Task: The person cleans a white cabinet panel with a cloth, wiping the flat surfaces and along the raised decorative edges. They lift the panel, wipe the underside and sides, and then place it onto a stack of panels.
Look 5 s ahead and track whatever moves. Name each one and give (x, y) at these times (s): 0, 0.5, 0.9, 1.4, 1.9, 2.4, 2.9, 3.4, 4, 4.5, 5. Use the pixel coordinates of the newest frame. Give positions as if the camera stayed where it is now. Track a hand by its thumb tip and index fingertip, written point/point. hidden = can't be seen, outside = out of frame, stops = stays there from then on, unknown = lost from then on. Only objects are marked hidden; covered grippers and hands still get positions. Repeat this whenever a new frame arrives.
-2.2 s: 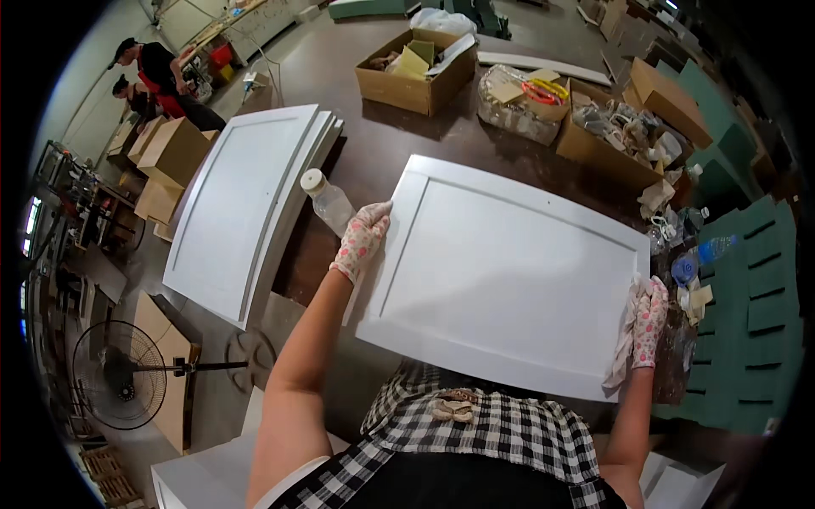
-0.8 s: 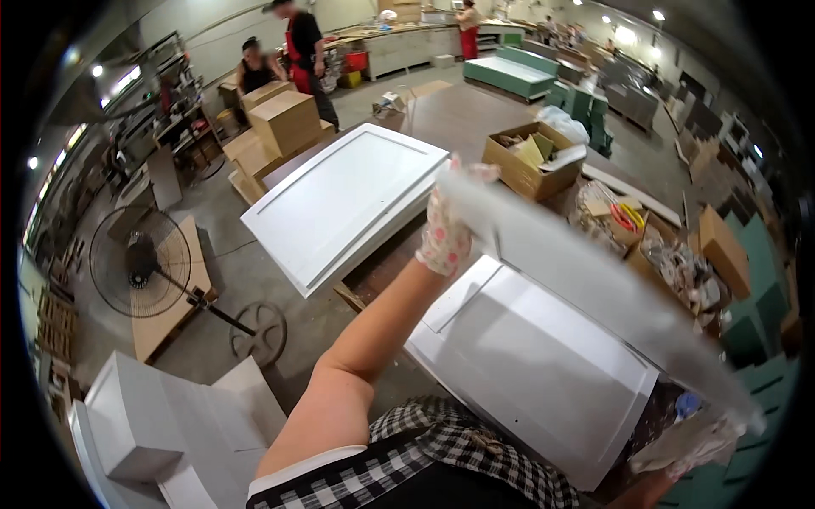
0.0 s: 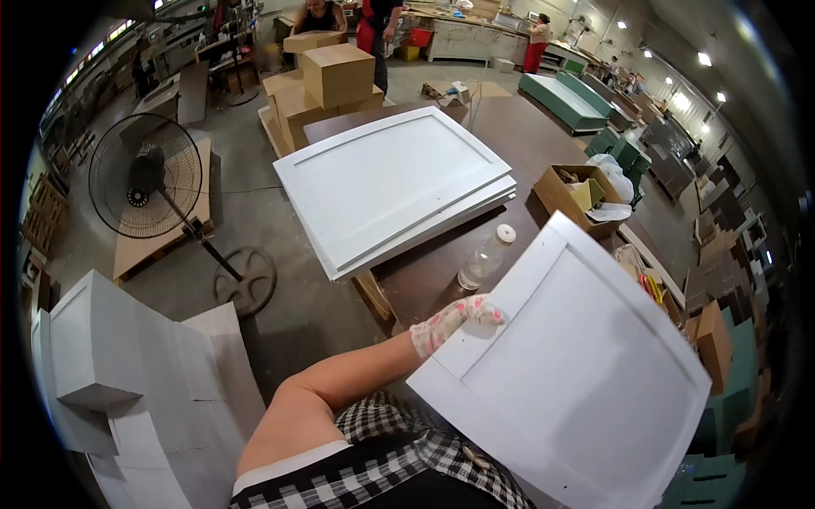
white cabinet door panel: (576, 369) (484, 204) (372, 162) (388, 170) stops
off-white cleaning cloth: (633, 447) (628, 399) (590, 408) (576, 404) (557, 415) (556, 420) (562, 418) (562, 422) (557, 420) stops
left hand: (493, 315)/(505, 309) (340, 236)/(348, 238) (288, 201)/(295, 201) (306, 183)/(309, 177) (397, 254)/(400, 221) (399, 252)/(403, 222) (403, 257)/(410, 227) (403, 253)/(409, 227) (403, 253)/(406, 226) (404, 253)/(408, 227) (398, 256)/(404, 226)
right hand: (673, 420)/(676, 417) (647, 385)/(649, 382) (617, 381)/(618, 380) (599, 371)/(597, 372) (585, 389)/(583, 383) (579, 392)/(574, 388) (580, 391)/(579, 388) (577, 395)/(580, 395) (577, 394)/(577, 392) (577, 392)/(574, 393) (586, 393)/(580, 390)

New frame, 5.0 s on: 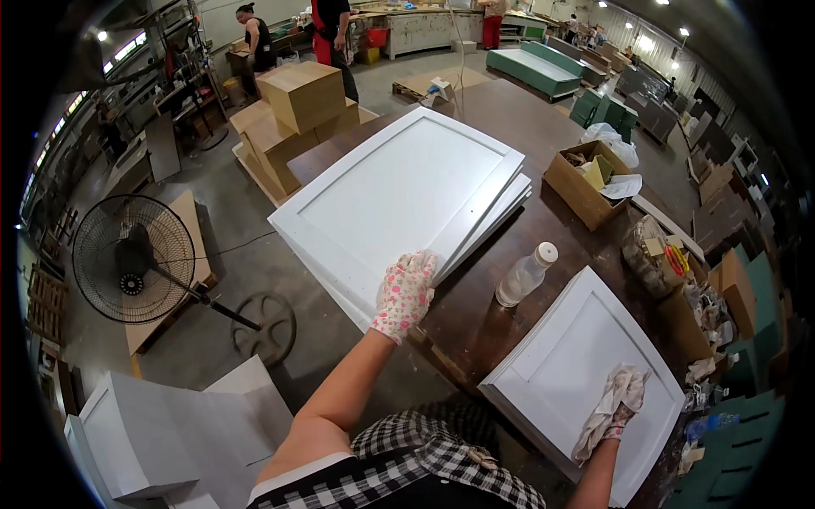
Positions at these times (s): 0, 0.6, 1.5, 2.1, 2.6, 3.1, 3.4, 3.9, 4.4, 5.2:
white cabinet door panel: (586, 375) (586, 375) (586, 375) (583, 401) (591, 405) (582, 404) (592, 406) (601, 403) (604, 393) (596, 383)
off-white cleaning cloth: (610, 406) (605, 402) (652, 466) (637, 461) (627, 479) (603, 479) (584, 491) (597, 500) (508, 403) (560, 471)
left hand: (431, 291)/(431, 258) (514, 340)/(525, 317) (562, 320)/(574, 295) (642, 377)/(648, 355) (643, 367)/(645, 344) (651, 372)/(651, 347) (658, 381)/(651, 358) (604, 349)/(625, 332) (554, 329)/(573, 312) (563, 333)/(576, 316)
right hand: (635, 375)/(629, 373) (633, 374)/(625, 371) (672, 446)/(676, 439) (648, 438)/(656, 429) (629, 470)/(637, 456) (602, 477)/(605, 470) (573, 470)/(594, 464) (604, 499)/(615, 493) (513, 410)/(522, 395) (578, 464)/(578, 457)

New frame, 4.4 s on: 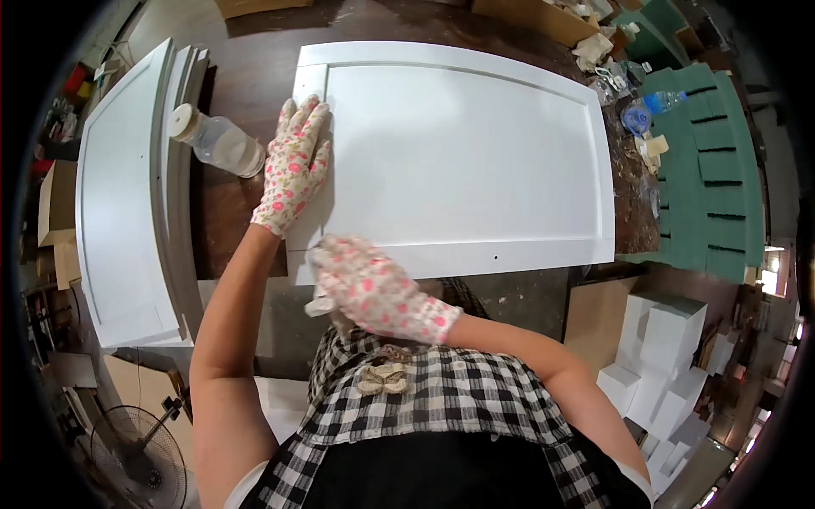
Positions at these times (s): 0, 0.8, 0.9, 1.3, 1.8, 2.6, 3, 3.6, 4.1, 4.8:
white cabinet door panel: (458, 153) (417, 163) (416, 163) (404, 169) (414, 153) (441, 146) (466, 155) (458, 177) (446, 167) (456, 162)
off-white cleaning cloth: (331, 282) (486, 280) (538, 276) (424, 233) (354, 196) (447, 73) (519, 85) (554, 112) (608, 231) (611, 195)
left hand: (320, 146)/(323, 108) (331, 140)/(328, 110) (331, 143)/(328, 111) (471, 260)/(465, 223) (477, 269)/(479, 246) (468, 281)/(474, 235) (401, 205)/(402, 154) (291, 143)/(293, 103) (279, 135)/(282, 103) (278, 132)/(263, 107)
right hand: (345, 284)/(338, 258) (501, 260)/(496, 248) (559, 253)/(554, 239) (389, 263)/(359, 229) (349, 217)/(298, 198) (419, 45)/(417, 48) (482, 50)/(479, 49) (564, 99)/(560, 84) (617, 226)/(614, 198) (625, 184)/(627, 163)

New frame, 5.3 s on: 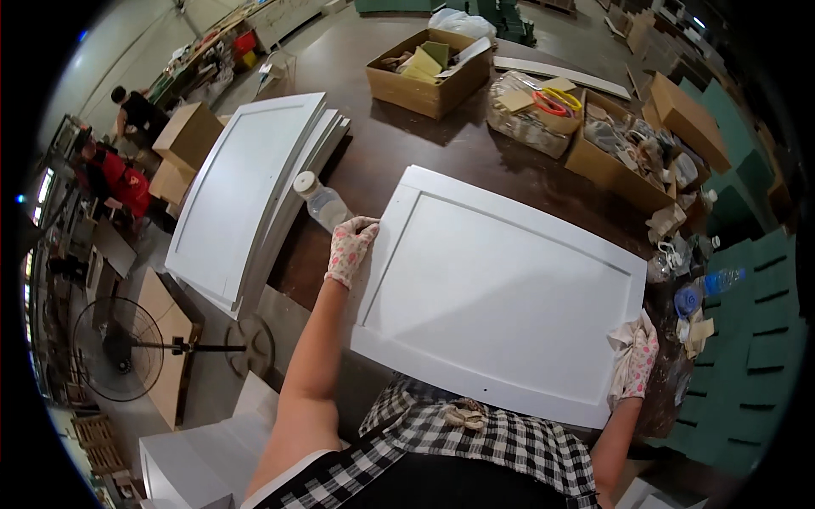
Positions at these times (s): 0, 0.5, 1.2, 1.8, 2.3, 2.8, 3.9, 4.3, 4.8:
white cabinet door panel: (499, 293) (493, 285) (500, 287) (493, 292) (487, 303) (476, 286) (507, 307) (509, 302) (591, 223)
off-white cleaning cloth: (627, 354) (647, 349) (641, 347) (599, 266) (445, 199) (465, 205) (623, 305) (625, 335) (682, 362)
left hand: (376, 226)/(378, 225) (382, 227)/(387, 227) (383, 230)/(385, 227) (409, 209)/(384, 192) (424, 222)/(397, 200) (415, 222)/(390, 200) (403, 217)/(379, 194) (400, 203)/(391, 188) (277, 101)/(288, 89)
right hand: (638, 327)/(641, 314) (652, 328)/(656, 312) (648, 326)/(650, 314) (614, 235)/(615, 217) (427, 187)/(426, 178) (429, 187)/(435, 181) (632, 265)/(635, 256) (651, 289)/(652, 279) (764, 356)/(768, 334)

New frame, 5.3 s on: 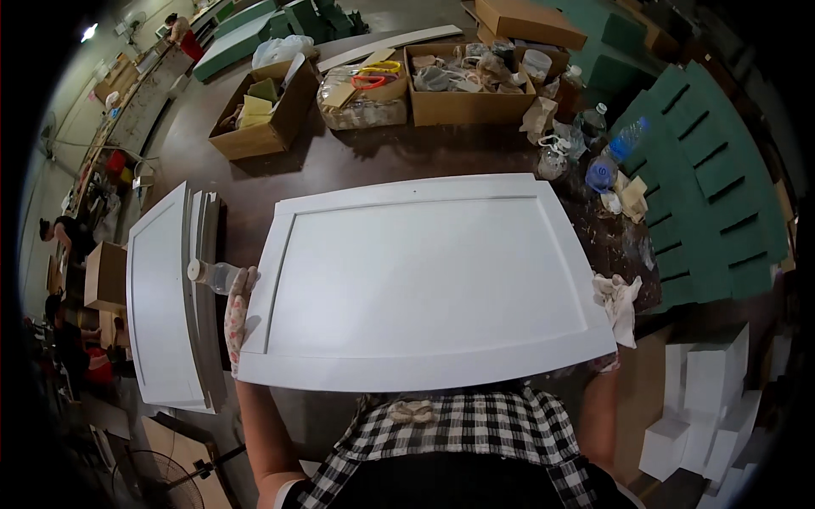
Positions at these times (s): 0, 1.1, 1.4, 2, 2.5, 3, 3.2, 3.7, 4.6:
white cabinet door panel: (420, 280) (405, 269) (424, 271) (411, 283) (418, 278) (428, 280) (423, 281) (412, 284) (419, 275)
off-white cleaning cloth: (618, 305) (504, 240) (505, 240) (410, 224) (437, 229) (423, 236) (417, 237) (384, 255) (330, 253)
left hand: (238, 300)/(242, 271) (269, 262)/(248, 241) (308, 211)/(296, 186) (330, 219)/(317, 196) (315, 214)/(305, 193) (324, 205)/(316, 184) (280, 223)/(266, 199) (291, 280)/(263, 263) (308, 283)/(279, 270)
right hand: (634, 277)/(611, 281) (512, 213)/(518, 193) (518, 212)/(525, 192) (398, 194)/(395, 185) (442, 195)/(442, 180) (428, 203)/(435, 180) (420, 206)/(428, 181) (378, 213)/(378, 184) (308, 203)/(305, 192)

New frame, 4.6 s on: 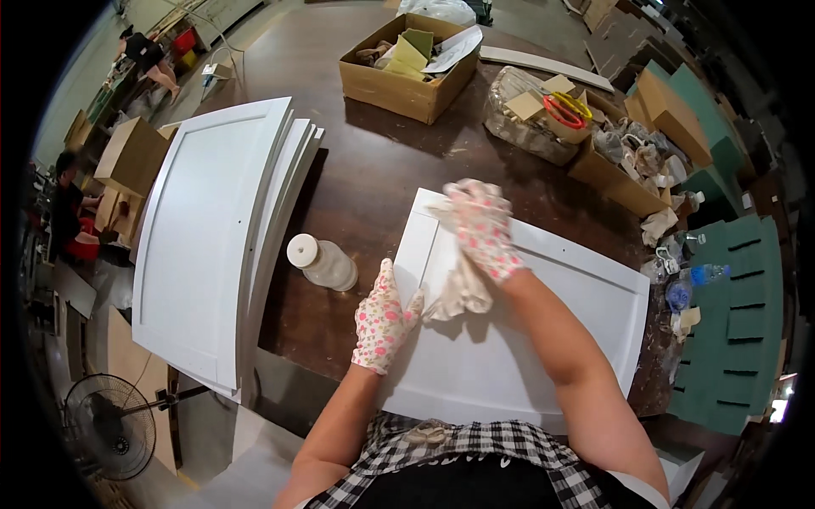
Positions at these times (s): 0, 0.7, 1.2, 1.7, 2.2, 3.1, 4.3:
white cabinet door panel: (509, 318) (512, 316) (519, 323) (518, 333) (504, 317) (524, 323) (608, 376)
off-white cleaning cloth: (456, 274) (462, 274) (438, 274) (616, 318) (589, 441) (511, 409) (657, 400)
left hand: (418, 296)/(382, 263) (422, 297)/(384, 263) (422, 296)/(386, 259) (401, 285)/(372, 251) (367, 270)/(343, 241) (402, 267)/(383, 240) (621, 388)/(618, 330)
right hand: (455, 208)/(453, 192) (444, 204)/(444, 196) (412, 203)/(404, 193) (642, 277)/(642, 265) (608, 421)/(610, 406) (452, 406)/(441, 387) (661, 401)/(676, 382)

